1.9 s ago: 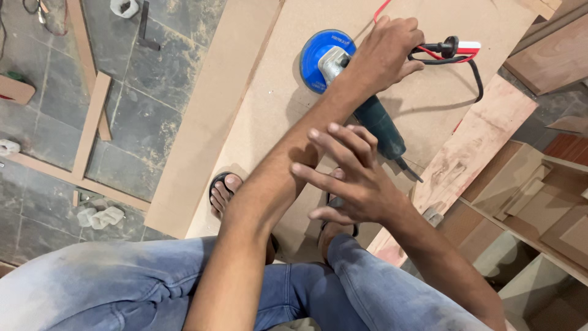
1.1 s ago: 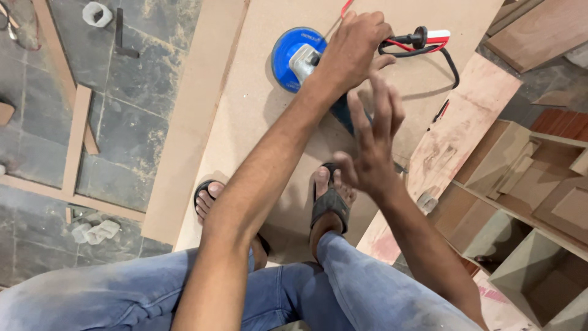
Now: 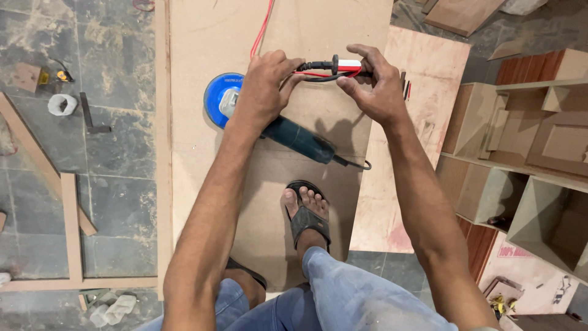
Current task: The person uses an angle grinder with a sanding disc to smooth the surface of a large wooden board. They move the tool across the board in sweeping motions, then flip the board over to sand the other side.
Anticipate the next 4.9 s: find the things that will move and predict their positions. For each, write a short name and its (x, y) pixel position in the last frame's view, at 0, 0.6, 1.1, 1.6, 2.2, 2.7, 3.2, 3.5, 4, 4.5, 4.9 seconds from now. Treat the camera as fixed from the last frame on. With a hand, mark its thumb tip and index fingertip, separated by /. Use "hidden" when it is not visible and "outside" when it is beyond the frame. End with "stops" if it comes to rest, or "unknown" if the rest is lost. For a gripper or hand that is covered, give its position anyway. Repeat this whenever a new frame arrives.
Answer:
angle grinder with blue sanding disc: (274, 127) (274, 127) (274, 127) (274, 127) (274, 127) (285, 90) (530, 128) (533, 130) (411, 55) (207, 85) (200, 93)
red and black power cord with plug and socket: (336, 66) (360, 63) (350, 164) (349, 207) (351, 192) (347, 170) (347, 170) (359, 172) (356, 168) stops
left hand: (302, 76)/(302, 61) (310, 45)/(320, 35) (336, 117)/(347, 117) (349, 179)/(347, 178) (336, 184)/(339, 182) (295, 170)/(291, 150) (388, 17)/outside (408, 43)/(429, 8) (317, 108)/(308, 86) (215, 177)/(183, 170) (219, 178)/(189, 172)
right hand: (338, 80)/(350, 50) (395, 108)/(399, 108) (345, 224)/(340, 218) (342, 232)/(346, 228) (360, 164)/(359, 154) (292, 117)/(298, 90) (510, 126)/(531, 116) (506, 134)/(531, 126) (403, 72)/(407, 49) (220, 92)/(213, 71) (217, 102)/(212, 87)

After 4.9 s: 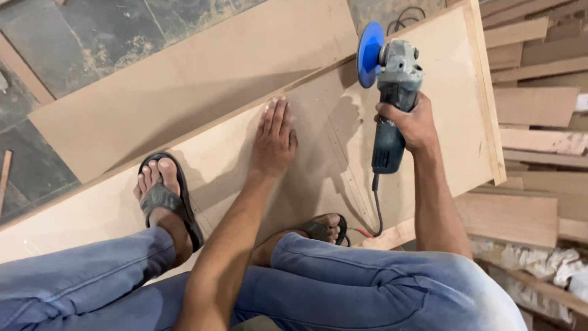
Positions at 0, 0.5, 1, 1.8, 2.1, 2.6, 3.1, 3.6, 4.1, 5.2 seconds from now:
angle grinder with blue sanding disc: (396, 92) (302, 117) (283, 124) (371, 86) (318, 103) (335, 106) (312, 109) (313, 112) (354, 95) (264, 126)
left hand: (293, 131)/(286, 103) (191, 135)/(168, 115) (192, 133)/(173, 113) (261, 149)/(254, 118) (253, 147)/(240, 117) (246, 146)/(227, 118) (218, 145)/(188, 124) (240, 152)/(216, 126) (232, 155)/(204, 130) (223, 157)/(199, 135)
right hand: (383, 105)/(387, 93) (304, 139)/(325, 115) (287, 147)/(310, 122) (362, 110)/(389, 90) (320, 127)/(342, 102) (335, 128)/(361, 105) (314, 133)/(336, 105) (317, 138)/(339, 112) (348, 114)/(371, 96) (275, 145)/(294, 123)

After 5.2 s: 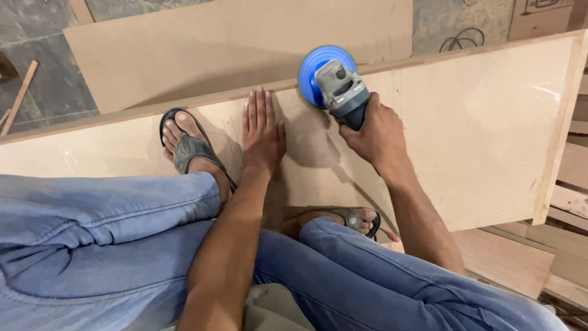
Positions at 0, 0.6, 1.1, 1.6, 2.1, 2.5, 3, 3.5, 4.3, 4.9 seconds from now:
angle grinder with blue sanding disc: (347, 101) (372, 97) (279, 118) (257, 117) (320, 101) (421, 90) (368, 101) (432, 101) (456, 88) (379, 103)
left hand: (281, 123)/(266, 93) (258, 109)/(237, 80) (167, 50)/(146, 33) (154, 43)/(136, 29) (183, 43)/(165, 25) (305, 112)/(299, 80) (288, 116)/(274, 85) (325, 117)/(321, 83) (340, 112)/(336, 78) (293, 104)/(275, 73)
right hand: (343, 124)/(370, 107) (363, 122)/(392, 105) (284, 146)/(302, 119) (267, 138)/(278, 117) (324, 130)/(344, 106) (412, 117)/(445, 102) (362, 133)/(392, 106) (420, 122)/(455, 104) (442, 109)/(477, 93) (374, 128)/(403, 108)

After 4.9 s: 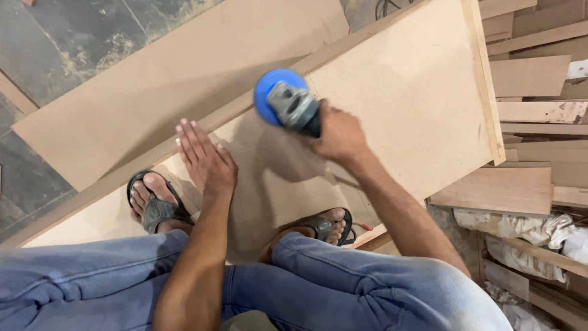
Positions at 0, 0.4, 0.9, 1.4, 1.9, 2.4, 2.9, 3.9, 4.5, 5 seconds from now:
angle grinder with blue sanding disc: (303, 112) (372, 75) (371, 70) (306, 106) (420, 52) (313, 99) (338, 89) (311, 105) (387, 64) (310, 107)
left hand: (224, 141)/(194, 120) (278, 127)/(262, 96) (269, 128)/(247, 99) (246, 137)/(217, 112) (244, 139)/(217, 112) (244, 136)/(216, 111) (249, 134)/(223, 106) (240, 135)/(213, 110) stops
right hand: (307, 137)/(327, 109) (368, 102)/(395, 76) (368, 97)/(394, 73) (312, 132)/(332, 101) (407, 82)/(442, 58) (316, 126)/(335, 98) (335, 115)/(363, 89) (314, 131)/(338, 105) (376, 88)/(405, 63) (316, 134)/(338, 102)

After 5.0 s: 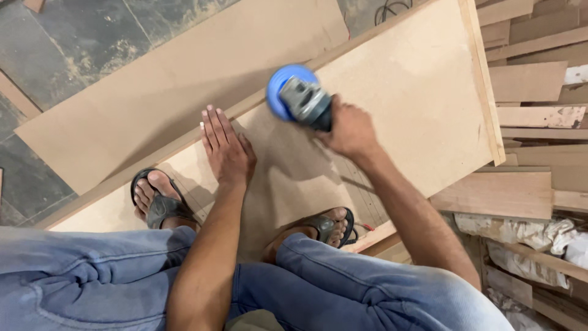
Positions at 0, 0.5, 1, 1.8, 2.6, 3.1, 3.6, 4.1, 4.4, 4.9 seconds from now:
angle grinder with blue sanding disc: (311, 107) (412, 62) (298, 112) (418, 48) (371, 81) (325, 110) (352, 93) (327, 106) (405, 69) (401, 84)
left hand: (242, 134)/(217, 109) (241, 136)/(216, 108) (237, 138)/(210, 115) (334, 104)/(330, 71) (274, 131)/(266, 98) (231, 131)/(211, 102) (212, 130)/(188, 105) (212, 129)/(189, 105) (236, 128)/(224, 98) (302, 129)/(300, 95)
right hand: (318, 133)/(339, 102) (398, 82)/(427, 64) (305, 138)/(323, 109) (408, 74)/(439, 50) (366, 103)/(389, 80) (323, 133)/(344, 104) (347, 118)/(375, 91) (332, 132)/(356, 96) (389, 86)/(412, 71) (387, 92)/(393, 86)

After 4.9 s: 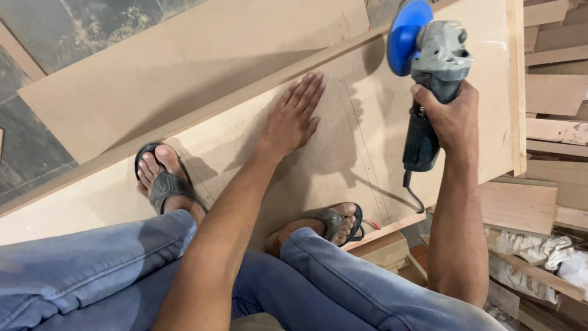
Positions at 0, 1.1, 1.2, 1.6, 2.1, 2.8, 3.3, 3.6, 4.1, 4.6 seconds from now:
angle grinder with blue sanding disc: (434, 79) (326, 102) (303, 108) (401, 80) (433, 95) (487, 64) (414, 62) (464, 39) (503, 20) (559, 16)
left hand: (318, 119)/(321, 82) (246, 131)/(221, 101) (242, 133)/(215, 105) (290, 124)/(279, 93) (305, 110)/(296, 76) (408, 131)/(426, 107) (397, 144)/(402, 131) (415, 131)/(432, 105) stops
right hand: (417, 87)/(424, 81) (325, 131)/(350, 97) (306, 140)/(330, 109) (387, 103)/(409, 83) (423, 104)/(422, 94) (467, 75)/(475, 65) (407, 86)/(434, 62) (448, 63)/(488, 46) (486, 50)/(530, 26) (535, 39)/(575, 17)

